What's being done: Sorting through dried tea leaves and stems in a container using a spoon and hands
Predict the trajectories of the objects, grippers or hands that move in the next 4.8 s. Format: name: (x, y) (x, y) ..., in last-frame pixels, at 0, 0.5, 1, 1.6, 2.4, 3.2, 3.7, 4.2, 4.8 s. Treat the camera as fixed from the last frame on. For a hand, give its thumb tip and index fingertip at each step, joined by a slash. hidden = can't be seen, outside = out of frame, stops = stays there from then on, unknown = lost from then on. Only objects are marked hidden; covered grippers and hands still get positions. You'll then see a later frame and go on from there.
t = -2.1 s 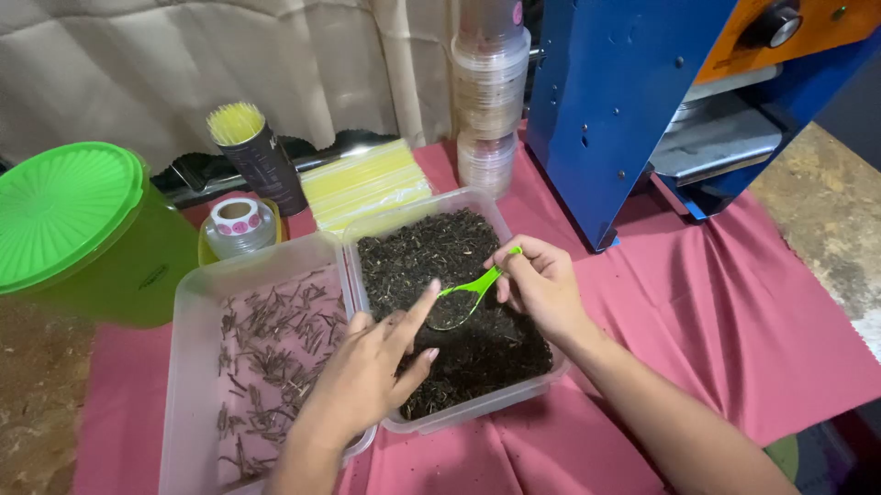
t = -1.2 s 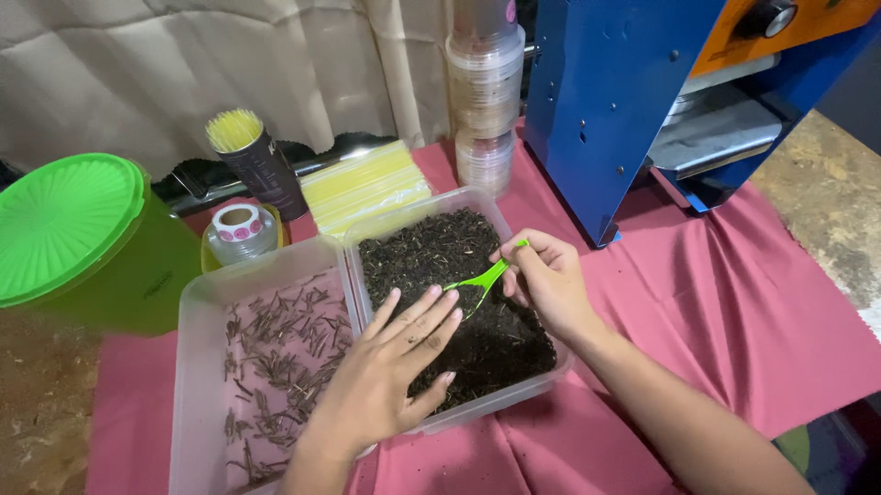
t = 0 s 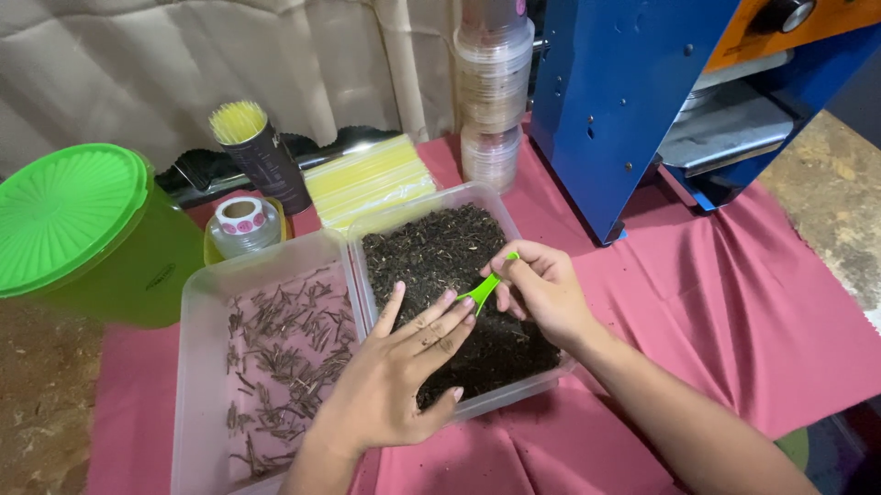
green plastic spoon: (478, 294) (473, 292) (477, 288) (480, 286) (470, 287) (474, 284) (474, 288) (467, 304) (465, 311)
left hand: (461, 388)/(475, 321) (415, 321)/(415, 287) (424, 322)/(410, 339) (391, 316)/(393, 270) (427, 334)/(422, 304) (436, 344)/(434, 316) (441, 344)/(440, 313) (447, 354)/(469, 317) (434, 367)/(464, 313)
right hand: (503, 259)/(485, 276) (502, 254)/(489, 270) (511, 251)/(494, 265) (513, 247)/(495, 264) (508, 248)/(495, 261) (512, 238)/(501, 256) (510, 246)/(498, 260) (495, 260)/(488, 275) (489, 268)/(483, 283)

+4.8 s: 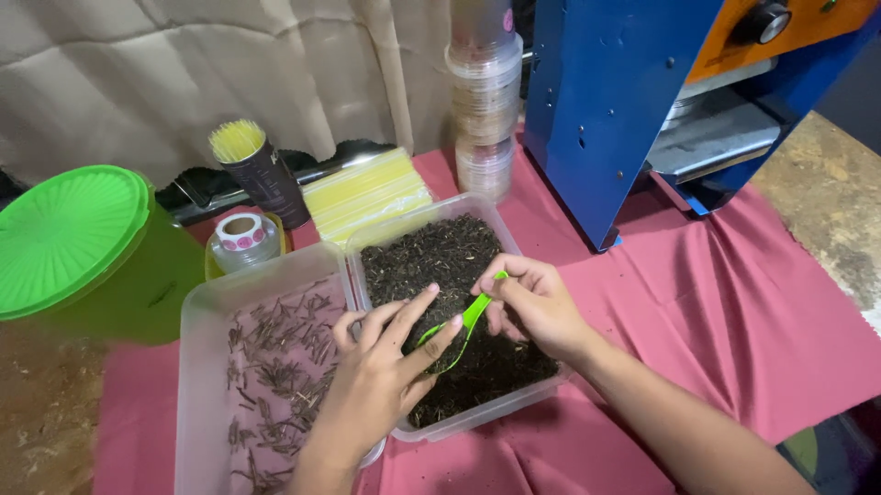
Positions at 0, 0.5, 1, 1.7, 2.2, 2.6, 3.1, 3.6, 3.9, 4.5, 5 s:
green plastic spoon: (461, 322) (458, 324) (454, 326) (454, 323) (457, 315) (490, 270) (518, 248) (499, 238) (490, 257) (477, 269) (454, 305)
left hand: (432, 378)/(459, 324) (433, 364)/(463, 318) (422, 364)/(461, 317) (450, 371)/(453, 307) (419, 340)/(428, 300) (404, 328)/(400, 347) (419, 335)/(410, 340) (416, 336)/(410, 346) (417, 339)/(408, 353) (419, 339)/(410, 353) (439, 352)/(408, 306)
right hand: (483, 279)/(478, 294) (484, 280)/(476, 296) (481, 282)/(476, 299) (484, 283)/(475, 296) (484, 275)/(475, 290) (529, 233)/(519, 246) (558, 214)/(551, 224) (550, 219)/(536, 223) (540, 235)/(516, 239) (525, 237)/(504, 247) (497, 266)/(476, 278)

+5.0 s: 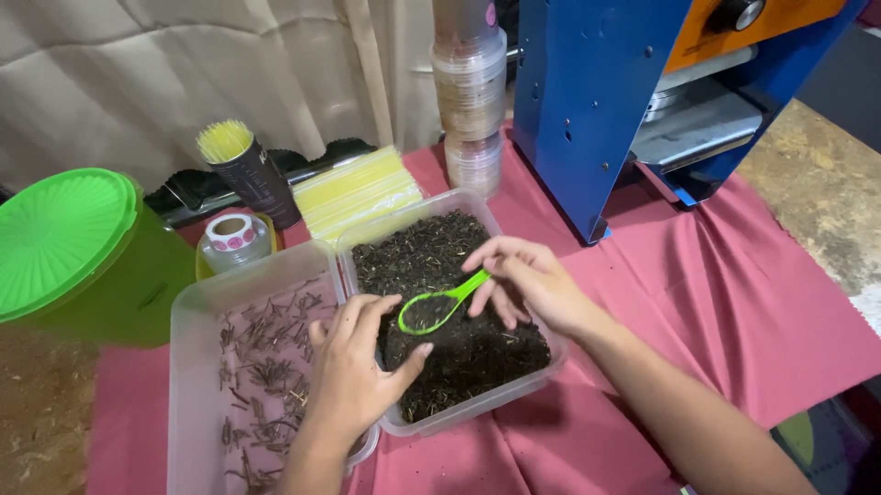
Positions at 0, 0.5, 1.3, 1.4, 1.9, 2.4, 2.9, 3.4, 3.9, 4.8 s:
green plastic spoon: (445, 300) (430, 343) (422, 342) (421, 341) (428, 341) (465, 258) (501, 218) (487, 237) (454, 279) (432, 304)
left hand: (430, 347)/(399, 302) (440, 373)/(423, 345) (427, 358)/(419, 338) (426, 357)/(420, 332) (436, 361)/(430, 313) (373, 320)/(381, 291) (387, 325)/(392, 306) (387, 327)/(396, 318) (391, 330)/(399, 322) (386, 326)/(393, 313)
right hand: (486, 259)/(466, 272) (454, 308)/(440, 320) (516, 227)/(506, 242) (505, 240)/(495, 254) (455, 329)/(451, 323) (485, 260)/(484, 259) (519, 223)/(520, 222) (506, 242)/(506, 241) (477, 276)/(470, 272) (463, 293)/(462, 289)

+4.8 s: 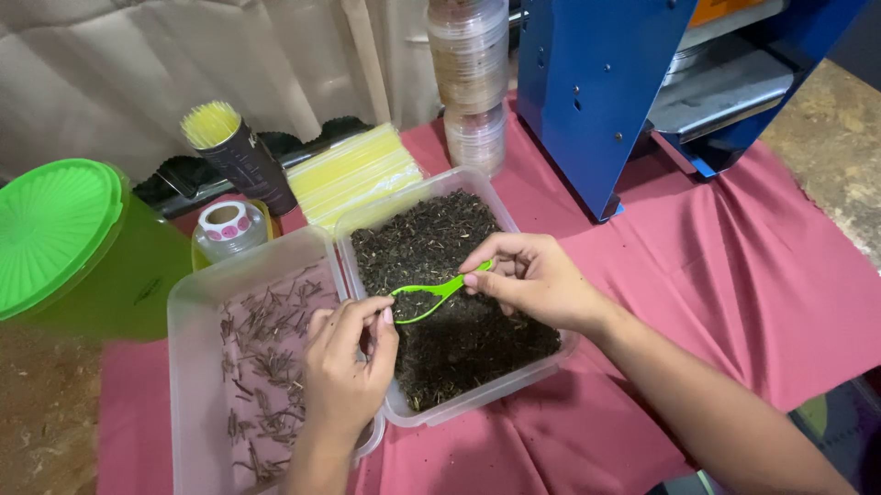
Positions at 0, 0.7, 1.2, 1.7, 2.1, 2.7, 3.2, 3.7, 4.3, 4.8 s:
green plastic spoon: (434, 293) (486, 221) (488, 208) (479, 224) (477, 253) (484, 288) (466, 323) (461, 318) (457, 312) (456, 310)
left hand: (385, 317)/(392, 304) (387, 319)/(397, 308) (386, 319)/(397, 309) (387, 320)/(396, 310) (388, 321)/(398, 312) (389, 321)/(400, 314) (458, 387)/(470, 327) (444, 379)/(467, 326) (442, 369)/(466, 323) (445, 366)/(462, 320)
right hand: (466, 280)/(464, 276) (498, 231)/(497, 232) (515, 213)/(509, 214) (511, 220)/(503, 217) (512, 234)/(494, 232) (507, 239)/(477, 238) (482, 264)/(459, 270) (477, 260)/(456, 260) (475, 278)/(452, 253) (464, 291)/(447, 272)

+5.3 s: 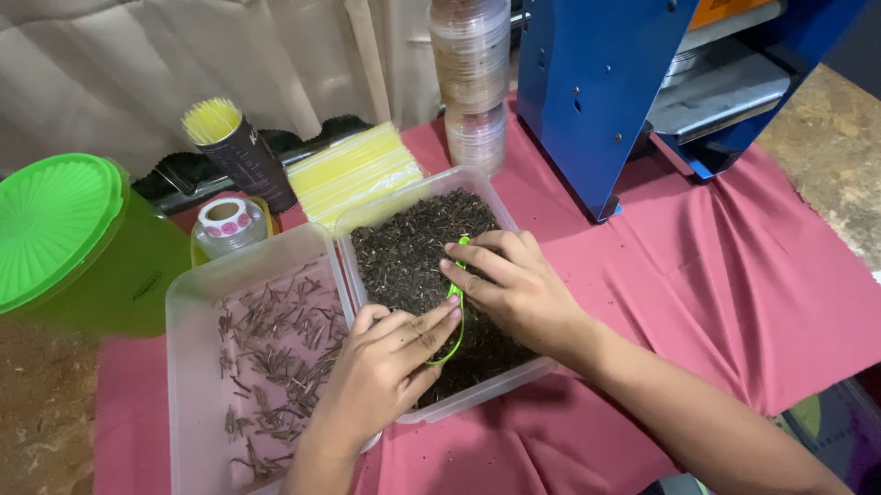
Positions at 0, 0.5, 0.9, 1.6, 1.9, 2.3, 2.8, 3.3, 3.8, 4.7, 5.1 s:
green plastic spoon: (452, 302) (452, 305) (452, 313) (451, 310) (455, 306) (457, 303) (457, 292) (460, 288) (464, 279) (466, 273) (462, 271)
left hand: (446, 359)/(460, 313) (466, 383)/(460, 313) (390, 327)/(417, 311) (381, 326)/(407, 332) (381, 324)/(405, 337) (382, 324)/(403, 338) (385, 322)/(398, 345) (392, 323)/(400, 343) (391, 321)/(403, 338) (394, 319)/(396, 344) (397, 318)/(396, 341)
right hand: (461, 286)/(444, 266) (459, 285)/(445, 266) (452, 295)/(440, 271) (453, 291)/(435, 276) (465, 288)/(438, 275) (457, 292)/(439, 276) (463, 294)/(442, 277) (456, 299)/(445, 282) (458, 296)/(462, 286) (451, 306)/(440, 277) (451, 306)/(450, 281)

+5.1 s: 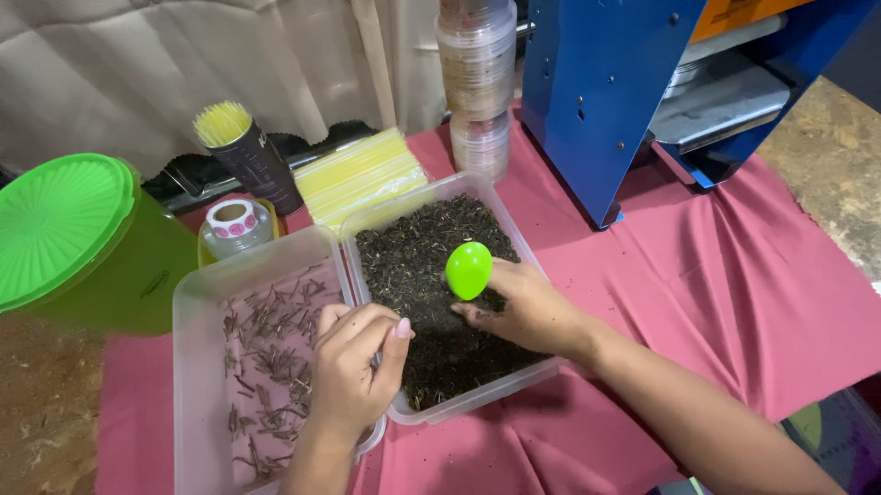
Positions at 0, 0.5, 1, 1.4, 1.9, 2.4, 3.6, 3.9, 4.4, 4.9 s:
green plastic spoon: (468, 278) (478, 274) (456, 264) (462, 262) (463, 257) (450, 270) (494, 250) (486, 227) (463, 196) (453, 223)
left hand: (405, 322)/(403, 346) (406, 321)/(404, 345) (403, 317)/(399, 342) (440, 338)/(441, 304) (481, 369)/(467, 301) (511, 361)/(525, 274) (389, 281)/(389, 271) (384, 277)/(386, 276) (371, 273)/(380, 274) (377, 277)/(381, 276)
right hand: (457, 311)/(457, 287) (457, 318)/(454, 309) (473, 297)/(443, 285) (462, 324)/(461, 234) (454, 340)/(462, 227) (483, 330)/(459, 266) (504, 261)/(480, 231) (505, 234)/(484, 204) (483, 191)/(472, 182) (464, 222)/(476, 230)

